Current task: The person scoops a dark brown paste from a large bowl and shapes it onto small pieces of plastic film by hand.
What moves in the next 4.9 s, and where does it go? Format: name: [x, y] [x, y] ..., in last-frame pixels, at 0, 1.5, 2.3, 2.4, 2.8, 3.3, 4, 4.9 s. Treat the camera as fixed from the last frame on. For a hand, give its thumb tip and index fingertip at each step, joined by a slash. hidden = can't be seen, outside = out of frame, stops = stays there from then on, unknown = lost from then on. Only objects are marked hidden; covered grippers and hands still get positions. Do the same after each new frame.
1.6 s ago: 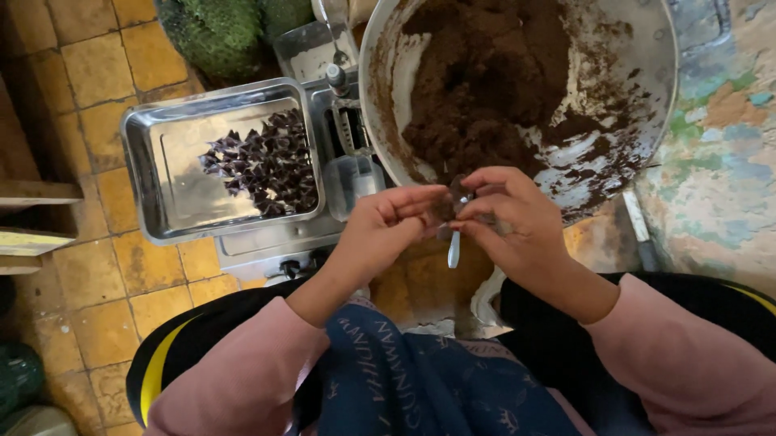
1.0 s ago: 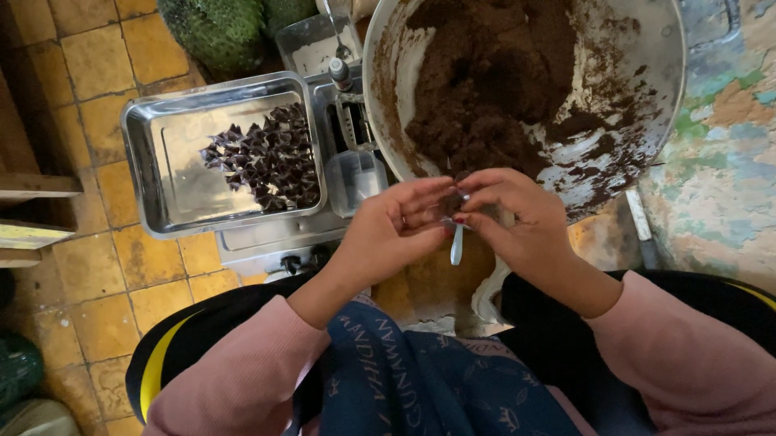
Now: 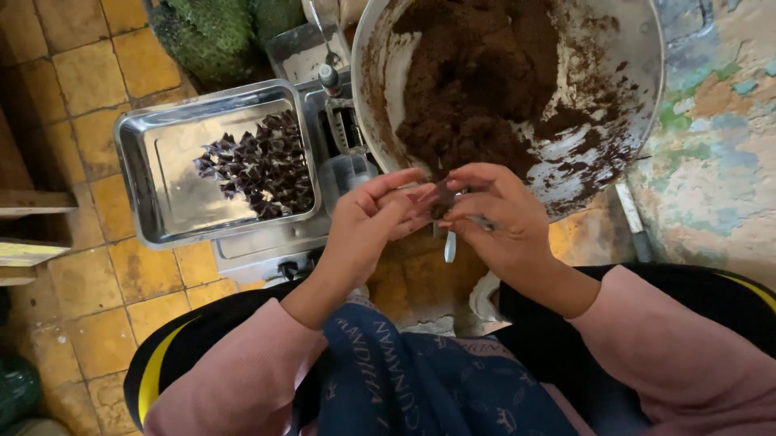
brown paste portion in clear plastic film: [439, 203] [425, 196] [433, 202] [432, 203] [435, 202] [437, 193] stops
left hand: [406, 197]/[417, 174] [407, 198]/[410, 156] [423, 208]/[429, 149] [426, 215]/[435, 145] [426, 234]/[434, 151] [414, 199]/[423, 170] [414, 201]/[424, 181] [416, 196]/[427, 179]
right hand: [446, 223]/[451, 217] [450, 223]/[459, 179] [457, 205]/[448, 182] [458, 205]/[448, 183] [461, 197]/[455, 179] [468, 192]/[461, 176] stops

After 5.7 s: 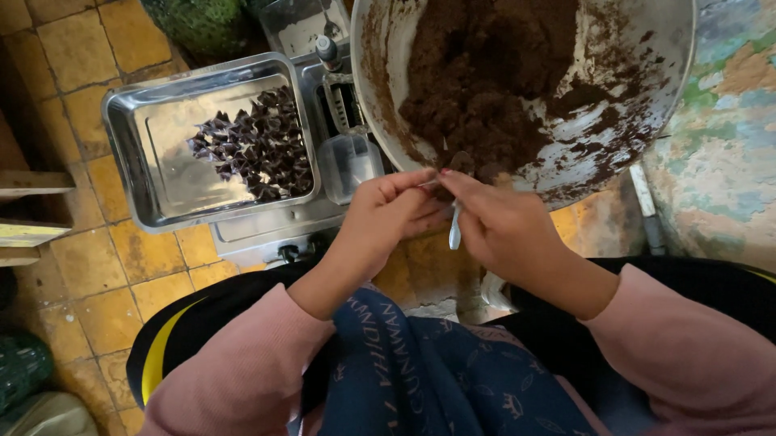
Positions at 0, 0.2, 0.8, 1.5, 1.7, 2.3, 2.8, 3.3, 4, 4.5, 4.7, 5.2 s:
brown paste portion in clear plastic film: [440, 190] [437, 189] [447, 189] [442, 185] [437, 184] [448, 187] [459, 194] [446, 205] [435, 200] [443, 186] [449, 165] [448, 154]
left hand: [421, 187]/[438, 172] [420, 182]/[437, 172] [429, 202]/[423, 157] [431, 201]/[431, 157] [428, 201]/[432, 163] [429, 202]/[437, 172] [440, 212]/[449, 183] [440, 220]/[446, 196] [431, 217]/[421, 143] [426, 192]/[401, 143] [446, 205]/[436, 163] [427, 175]/[432, 154]
right hand: [463, 207]/[443, 176] [455, 220]/[441, 174] [461, 204]/[450, 172] [457, 194]/[443, 173] [456, 201]/[448, 168] [477, 185]/[472, 166] [487, 192]/[486, 181] [468, 199]/[470, 190] [458, 210]/[455, 201] [467, 195]/[463, 186] [471, 185]/[473, 176] [459, 182]/[467, 129]

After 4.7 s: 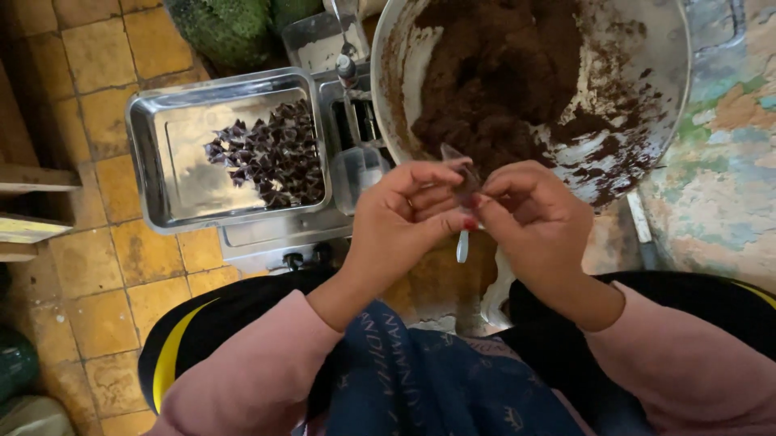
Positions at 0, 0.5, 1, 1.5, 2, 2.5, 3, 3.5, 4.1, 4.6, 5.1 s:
brown paste portion in clear plastic film: [463, 182] [464, 171] [467, 185] [465, 179] [461, 182] [430, 190] [415, 195] [389, 193] [322, 204] [321, 229] [321, 217]
left hand: [460, 219]/[452, 179] [443, 190]/[447, 171] [447, 196]/[448, 180] [445, 192]/[450, 180] [442, 199]/[447, 180] [415, 203]/[425, 179] [394, 206]/[408, 183] [368, 208]/[384, 174] [309, 219]/[322, 193] [301, 251]/[307, 218] [301, 221]/[301, 183]
right hand: [483, 201]/[485, 193] [473, 198]/[483, 149] [476, 203]/[485, 177] [473, 200]/[479, 165] [467, 200]/[473, 182] [439, 204]/[442, 182] [422, 216]/[423, 190] [413, 199]/[410, 182] [341, 224]/[332, 197] [340, 242]/[333, 218] [340, 251]/[335, 210]

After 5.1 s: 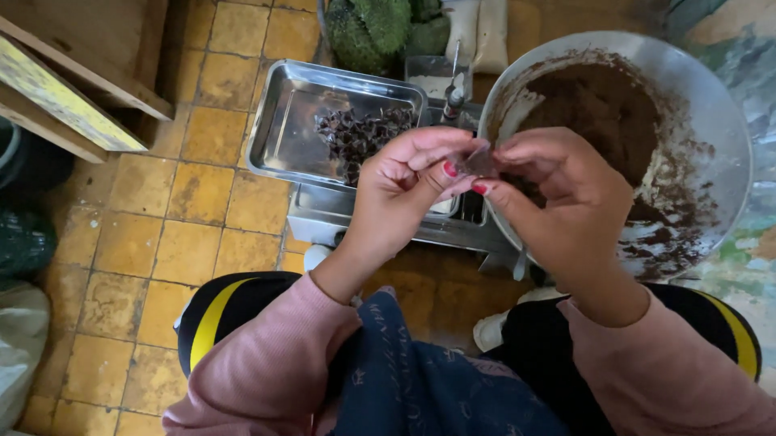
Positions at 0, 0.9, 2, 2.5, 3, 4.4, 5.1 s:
brown paste portion in clear plastic film: [478, 162] [467, 150] [472, 159] [464, 152] [461, 160] [421, 165] [383, 118]
left hand: [451, 166]/[464, 138] [452, 158]/[454, 142] [447, 158]/[456, 125] [448, 159]/[455, 136] [450, 163]/[456, 145] [399, 169]/[410, 153] [265, 117]/[241, 80]
right hand: [491, 187]/[505, 152] [475, 161]/[481, 147] [497, 148]/[488, 133] [477, 158]/[476, 145] [470, 170]/[473, 150] [438, 171]/[434, 149] [393, 114]/[390, 113]

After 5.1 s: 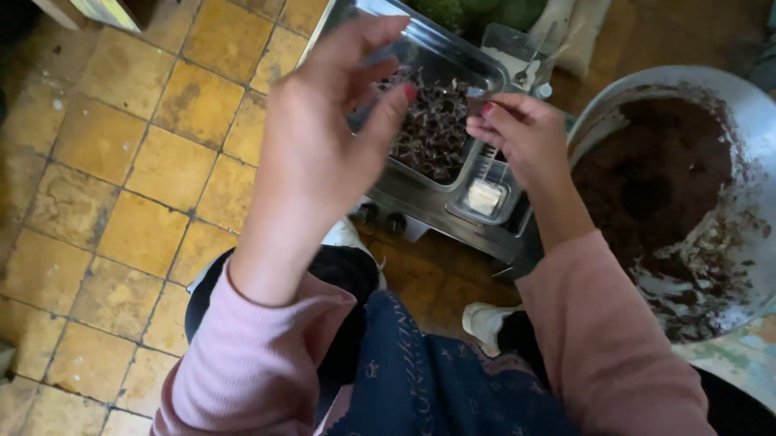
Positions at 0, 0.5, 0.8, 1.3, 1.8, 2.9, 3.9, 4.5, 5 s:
brown paste portion in clear plastic film: [477, 107] [443, 81] [433, 86] [436, 83] hidden hidden hidden hidden hidden
small metal spoon: [561, 290] [561, 290] [561, 290] [561, 290] [561, 290] [561, 290] [561, 290] [572, 285] [596, 288]
small clear plastic film square: hidden hidden hidden hidden hidden hidden [513, 231] [559, 243] [567, 232]
left hand: [409, 98]/[401, 40] [490, 349]/[489, 332] [501, 339]/[495, 320] [511, 324]/[496, 300] [516, 352]/[509, 337] [458, 185]/[463, 185] [509, 214]/[501, 214] [550, 226]/[544, 225] [561, 219]/[554, 218]
right hand: [492, 106]/[485, 102] [448, 81]/[448, 75] [440, 82]/[440, 79] [457, 83]/[435, 67] [509, 105]/[513, 94] [492, 332]/[488, 319] [571, 337]/[558, 323] [553, 298]/[546, 289] [572, 251]/[575, 236]

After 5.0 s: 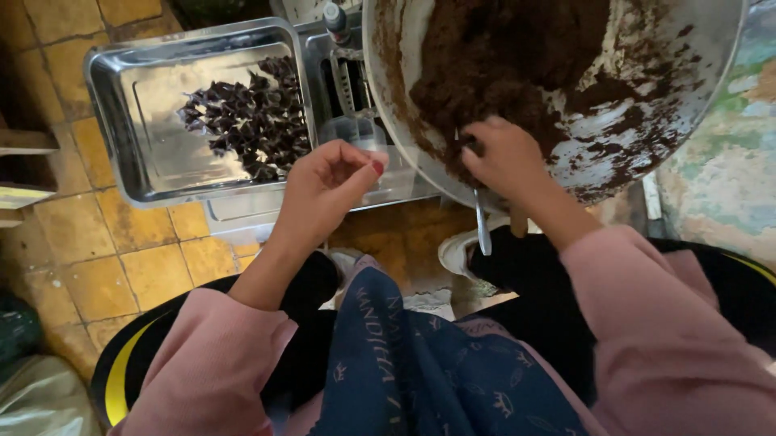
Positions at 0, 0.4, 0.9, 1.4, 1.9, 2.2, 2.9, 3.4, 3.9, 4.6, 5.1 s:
small metal spoon: [477, 200] [477, 200] [477, 200] [477, 200] [476, 207] [481, 213] [559, 78] [560, 58] [553, 51] [578, 88] [559, 91]
small clear plastic film square: [393, 176] [382, 173] [382, 168] [379, 179] [390, 184] [396, 169] [476, 90] [454, 86] [474, 66] [437, 96] [450, 126]
left hand: [375, 168]/[371, 170] [358, 170]/[355, 170] [358, 167]/[357, 166] [357, 174]/[355, 171] [365, 185]/[364, 182] [372, 171]/[370, 164] [447, 86]/[443, 88] [421, 86]/[421, 80] [444, 64]/[440, 64] [422, 86]/[414, 93] [439, 117]/[430, 120]
right hand: [469, 157]/[466, 138] [454, 148]/[463, 137] [464, 127]/[466, 123] [430, 238]/[430, 228] [483, 187]/[456, 180] [501, 220]/[473, 217] [553, 45]/[548, 48] [558, 39]/[550, 40] [554, 33]/[544, 40] [612, 59]/[595, 63] [596, 62]/[575, 62]

